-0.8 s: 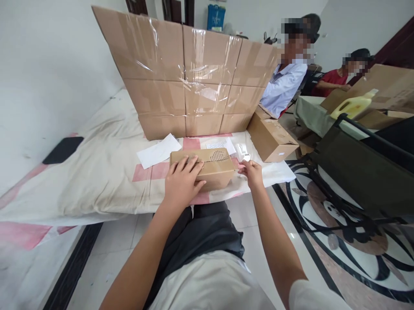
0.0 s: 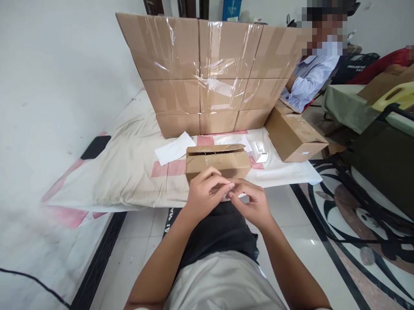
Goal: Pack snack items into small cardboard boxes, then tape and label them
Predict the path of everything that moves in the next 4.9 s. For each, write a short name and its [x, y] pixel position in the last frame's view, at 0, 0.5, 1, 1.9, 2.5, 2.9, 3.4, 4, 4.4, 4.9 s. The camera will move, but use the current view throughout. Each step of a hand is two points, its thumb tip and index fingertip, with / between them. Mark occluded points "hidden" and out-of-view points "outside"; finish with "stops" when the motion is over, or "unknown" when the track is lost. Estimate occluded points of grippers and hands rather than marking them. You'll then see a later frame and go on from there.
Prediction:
small cardboard box with torn patch: [217, 164] [214, 165] [214, 163] [216, 153] [214, 159] [200, 158] [198, 166] [201, 164] [212, 151] [212, 151]
sheet of blue-bordered labels: [233, 141] [233, 141] [233, 141] [233, 141] [233, 141] [233, 141] [239, 147] [241, 156] [234, 136] [230, 138]
strip of clear tape: [230, 187] [194, 162] [208, 159] [206, 159] [191, 157] stops
left hand: [229, 183]/[229, 184] [198, 166]/[194, 163] [209, 157]/[208, 156] [211, 158]/[210, 146] [210, 175]/[207, 144] [191, 155]/[190, 146] [186, 157]/[187, 149] [188, 153]/[188, 149] [222, 129]/[222, 119] [237, 125]/[239, 118]
right hand: [230, 192]/[232, 202] [228, 154]/[226, 146] [221, 158]/[219, 147] [223, 158]/[219, 146] [221, 157]/[217, 146] [225, 141]/[220, 136] [224, 147]/[228, 141] [226, 147]/[228, 148] [241, 121]/[240, 126] [241, 121]/[238, 127]

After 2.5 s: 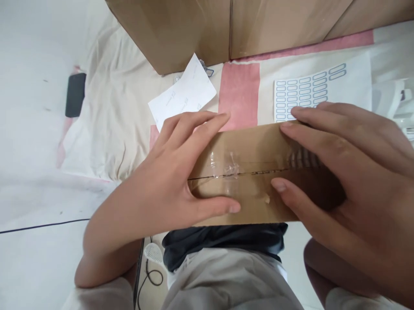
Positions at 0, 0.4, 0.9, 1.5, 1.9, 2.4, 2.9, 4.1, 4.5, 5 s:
small cardboard box with torn patch: [256, 175] [221, 150] [216, 161] [222, 158] [258, 154] stops
sheet of blue-bordered labels: [320, 89] [320, 89] [324, 94] [323, 122] [366, 59] [336, 76] [374, 74] [393, 45] [371, 55] [346, 63]
left hand: [237, 213]/[242, 116] [196, 141]/[194, 112] [187, 141]/[189, 119] [190, 134]/[191, 117] [337, 29]/outside outside outside outside outside unknown
right hand: [285, 178]/[280, 127] [343, 122]/[318, 91] [282, 94]/[298, 74] [289, 97]/[295, 99] outside outside/[407, 9] outside unknown

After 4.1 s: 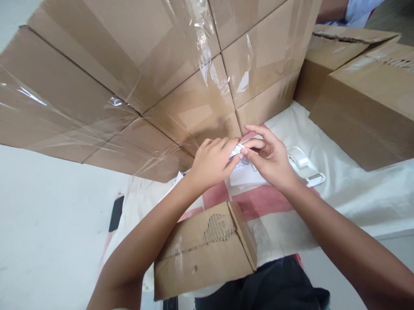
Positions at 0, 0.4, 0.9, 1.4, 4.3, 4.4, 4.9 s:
small cardboard box with tabbed flaps: hidden hidden hidden hidden [122, 159] [121, 159] [76, 207]
sheet of blue-bordered labels: [245, 166] [242, 168] [241, 165] [254, 172] [253, 168] stops
left hand: [242, 152]/[237, 146] [233, 151]/[233, 138] [222, 137]/[225, 133] [230, 163]/[225, 133] [124, 177]/[119, 177] [126, 164]/[123, 165] [82, 213]/[86, 205]
right hand: [241, 151]/[244, 128] [241, 150]/[242, 132] [245, 144]/[249, 127] [244, 149]/[242, 152] [216, 169]/[210, 129] [162, 197]/[139, 190] [137, 186]/[141, 179]

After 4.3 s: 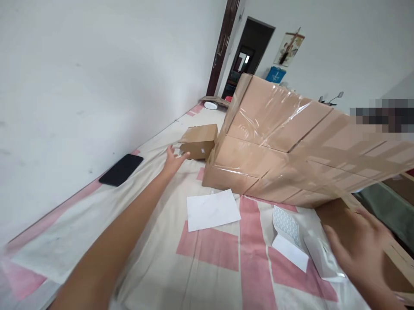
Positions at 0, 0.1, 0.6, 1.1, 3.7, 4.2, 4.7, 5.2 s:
small cardboard box with tabbed flaps: [199, 142] [199, 142] [145, 143] [153, 143] hidden [283, 303] outside outside
yellow snack box: hidden hidden [209, 150] [212, 149] [259, 262] [309, 267] outside outside
left hand: [188, 155]/[174, 147] [192, 146]/[183, 141] [129, 148]/[133, 143] [130, 161]/[130, 153] unknown
right hand: [322, 228]/[344, 208] [261, 212]/[264, 196] [185, 170]/[190, 166] [190, 155]/[197, 152] [266, 270]/[247, 254] [328, 289]/[309, 266] outside outside

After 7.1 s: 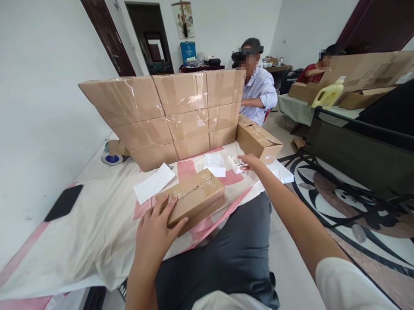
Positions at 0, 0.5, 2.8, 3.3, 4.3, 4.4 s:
white tape dispenser: [235, 164] [230, 168] [231, 179] [229, 178] [242, 156] [242, 156]
strip of clear tape: hidden hidden hidden hidden [238, 156] [237, 166]
left hand: [181, 216]/[175, 198] [180, 216]/[175, 198] [175, 225]/[179, 210] [177, 223]/[180, 207] [179, 197]/[175, 185] [196, 189]/[189, 173]
right hand: [237, 157]/[239, 160] [236, 163]/[241, 167] [240, 164]/[242, 163] [237, 186]/[228, 168] [232, 159]/[234, 157] [233, 171]/[233, 167]

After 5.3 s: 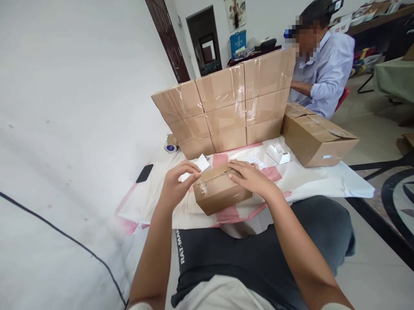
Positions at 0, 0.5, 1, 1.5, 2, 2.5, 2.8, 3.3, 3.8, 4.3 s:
sheet of blue-bordered labels: [252, 162] [252, 162] [252, 162] [248, 165] [252, 160] [265, 161] [261, 166] [251, 159] [259, 159] [267, 163]
strip of clear tape: [201, 178] [216, 176] [211, 176] [211, 176] [211, 176] hidden hidden hidden hidden hidden
small label sticker: hidden hidden hidden hidden hidden hidden hidden hidden [262, 160] [244, 151]
left hand: [200, 174]/[198, 180] [216, 181]/[214, 175] [209, 173]/[213, 169] [205, 171]/[210, 170] [207, 170]/[210, 172] [262, 155]/[272, 146] [260, 156]/[272, 152] [245, 149]/[250, 143] [261, 158]/[258, 163] [242, 150]/[243, 156]
right hand: [230, 175]/[226, 168] [229, 175]/[225, 166] [233, 169]/[229, 160] [248, 172]/[257, 163] [259, 158]/[257, 152] [266, 155]/[262, 163] [264, 156]/[260, 165] [261, 158]/[268, 169] [264, 159]/[270, 172] [274, 154]/[280, 148]

